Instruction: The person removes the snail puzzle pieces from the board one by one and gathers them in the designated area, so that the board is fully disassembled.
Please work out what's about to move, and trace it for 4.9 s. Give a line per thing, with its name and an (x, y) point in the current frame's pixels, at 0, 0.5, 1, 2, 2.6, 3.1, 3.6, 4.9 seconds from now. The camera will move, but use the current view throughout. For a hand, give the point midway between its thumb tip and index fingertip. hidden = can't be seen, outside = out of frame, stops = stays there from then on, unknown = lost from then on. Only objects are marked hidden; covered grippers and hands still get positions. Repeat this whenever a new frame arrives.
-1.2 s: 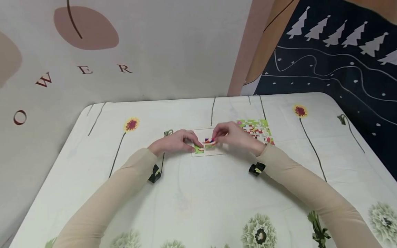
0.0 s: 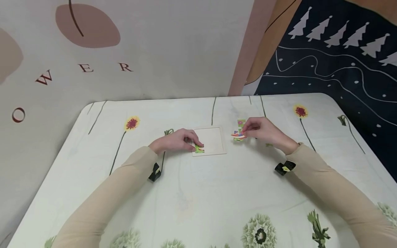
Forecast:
red and purple striped puzzle piece: (238, 136) (249, 136) (255, 140) stops
left hand: (193, 149) (193, 149) (193, 149) (193, 148) (193, 149) (194, 147) (188, 140) (190, 136)
right hand: (238, 133) (249, 133) (254, 136) (255, 138) (255, 138) (249, 132) (227, 136) (200, 146)

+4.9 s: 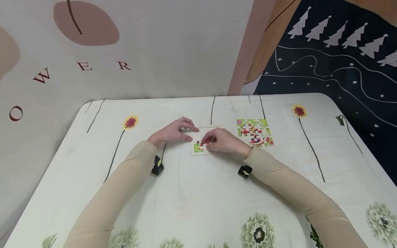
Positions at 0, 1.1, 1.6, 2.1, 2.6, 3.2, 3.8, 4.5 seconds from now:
green corner puzzle piece: (198, 147) (198, 146) (198, 146) (204, 145) (210, 144) (222, 142) (235, 140) (243, 141)
right hand: (199, 146) (197, 145) (196, 144) (202, 142) (208, 140) (221, 139) (233, 137) (241, 138)

